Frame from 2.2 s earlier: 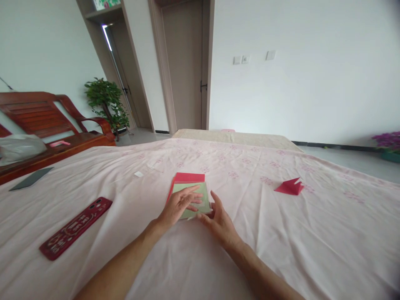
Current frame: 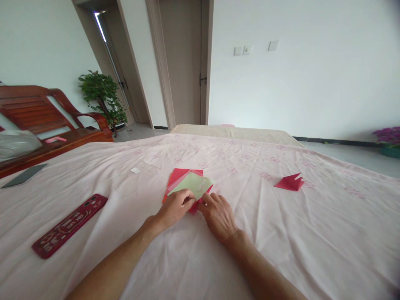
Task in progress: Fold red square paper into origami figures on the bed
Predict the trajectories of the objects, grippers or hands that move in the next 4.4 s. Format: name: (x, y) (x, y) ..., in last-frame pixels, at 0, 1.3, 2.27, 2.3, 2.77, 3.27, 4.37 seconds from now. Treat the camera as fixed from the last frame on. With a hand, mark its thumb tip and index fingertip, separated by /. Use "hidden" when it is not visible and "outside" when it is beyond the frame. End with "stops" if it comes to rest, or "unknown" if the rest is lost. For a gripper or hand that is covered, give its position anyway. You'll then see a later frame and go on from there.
light green paper sheet: (193, 186) (194, 183) (168, 182) (166, 182) (161, 173) stops
pink square paper, creased: hidden hidden (208, 187) (209, 186) (203, 185) (248, 206) (287, 229)
pink square paper: hidden hidden hidden hidden (204, 209) (197, 183) (182, 174)
left hand: (194, 199)/(195, 203) (186, 195)/(186, 198) (157, 177)/(154, 178) (153, 175)/(151, 176) (185, 205)/(193, 202) (194, 199)/(205, 193) (194, 217)/(197, 199)
right hand: (200, 208)/(200, 211) (197, 202)/(198, 208) (222, 198)/(219, 197) (222, 197)/(219, 196) (219, 195)/(217, 201) (271, 218)/(270, 223) (325, 257)/(318, 251)

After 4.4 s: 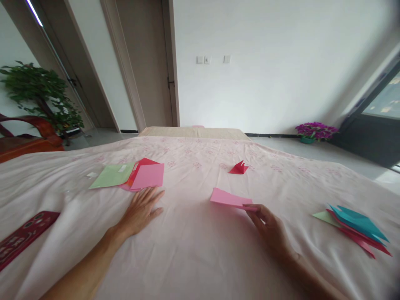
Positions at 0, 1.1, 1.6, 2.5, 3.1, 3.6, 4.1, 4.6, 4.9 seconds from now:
pink square paper, creased: (230, 199) (207, 205) (204, 206) (202, 206) (203, 205) (202, 207) (204, 201) stops
left hand: (161, 208)/(164, 193) (192, 208)/(190, 212) (189, 211)/(187, 215) (183, 215)/(180, 211) (187, 211)/(184, 208) (183, 213)/(182, 217) (183, 206)/(184, 209) (186, 204)/(184, 211) (187, 205)/(183, 210)
right hand: (249, 211)/(247, 208) (220, 210)/(230, 220) (218, 206)/(225, 214) (217, 205)/(221, 210) (217, 206)/(221, 210) (216, 204)/(220, 208) stops

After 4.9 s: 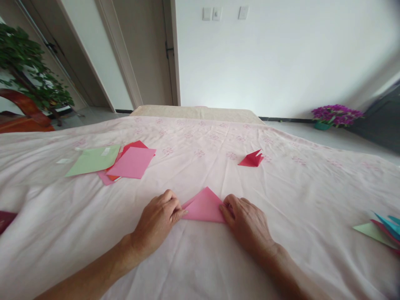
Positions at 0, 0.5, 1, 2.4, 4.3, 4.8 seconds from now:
pink square paper, creased: (204, 207) (205, 207) (212, 214) (205, 221) (124, 202) (124, 202)
left hand: (185, 209)/(179, 215) (177, 216)/(175, 213) (170, 212)/(181, 196) (174, 209)/(188, 209) (139, 169)/(138, 163) (138, 169)/(137, 162)
right hand: (224, 205)/(227, 210) (223, 205)/(227, 209) (238, 207)/(233, 213) (236, 218)/(221, 211) unknown

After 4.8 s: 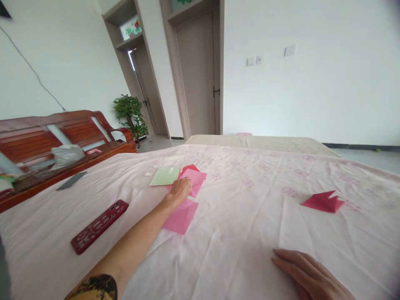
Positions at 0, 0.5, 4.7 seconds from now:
red square paper: (189, 168) (189, 168) (232, 158)
pink square paper: (171, 189) (217, 196) (192, 221)
left hand: (193, 190)/(192, 184) (205, 203)/(207, 207) (212, 142)/(211, 142)

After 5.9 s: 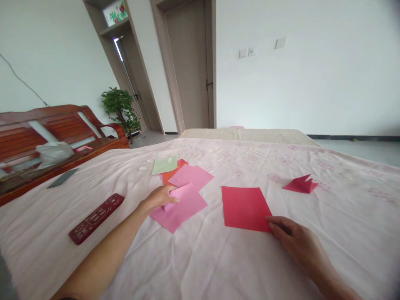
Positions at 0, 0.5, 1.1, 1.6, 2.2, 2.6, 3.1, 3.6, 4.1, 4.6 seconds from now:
red square paper: (246, 208) (260, 218) (258, 221) (257, 218) (257, 226) (253, 220) (250, 221) stops
pink square paper: (186, 203) (212, 204) (211, 207) (179, 200) stops
left hand: (180, 201)/(178, 195) (200, 200)/(193, 207) (198, 198)/(193, 208) (171, 192)/(168, 188) (236, 216)/(242, 220) (234, 226)/(236, 224) (221, 221)/(225, 218) (224, 212)/(221, 220) stops
right hand: (271, 223)/(266, 220) (291, 240)/(282, 236) (290, 244)/(279, 238) (300, 253)/(280, 232) (297, 241)/(280, 230) (281, 239)/(282, 250) (277, 234)/(281, 240) (276, 227)/(282, 237) (275, 224)/(281, 233) (274, 223)/(281, 232)

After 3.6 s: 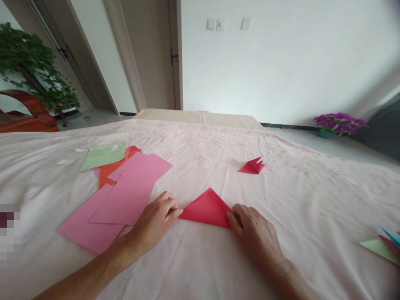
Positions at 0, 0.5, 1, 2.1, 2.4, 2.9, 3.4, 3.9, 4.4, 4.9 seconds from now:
red square paper: (208, 208) (208, 208) (207, 208) (209, 207) (208, 207) (204, 205) (209, 209) (209, 209) (208, 208) (213, 227)
left hand: (179, 208)/(175, 217) (177, 208)/(176, 218) (178, 208)/(178, 218) (194, 233)/(209, 220) (213, 258)/(212, 221) (204, 248)/(204, 220) (184, 253)/(185, 221) (157, 229)/(160, 206) (190, 225)/(190, 194) (195, 231)/(197, 232)
right hand: (231, 214)/(235, 223) (230, 210)/(235, 218) (229, 209)/(235, 217) (228, 211)/(229, 216) (231, 214)/(226, 216) (214, 215)/(215, 206) (243, 219)/(243, 205) (262, 217)/(252, 211) (234, 231)/(238, 224) (235, 273)/(218, 252)

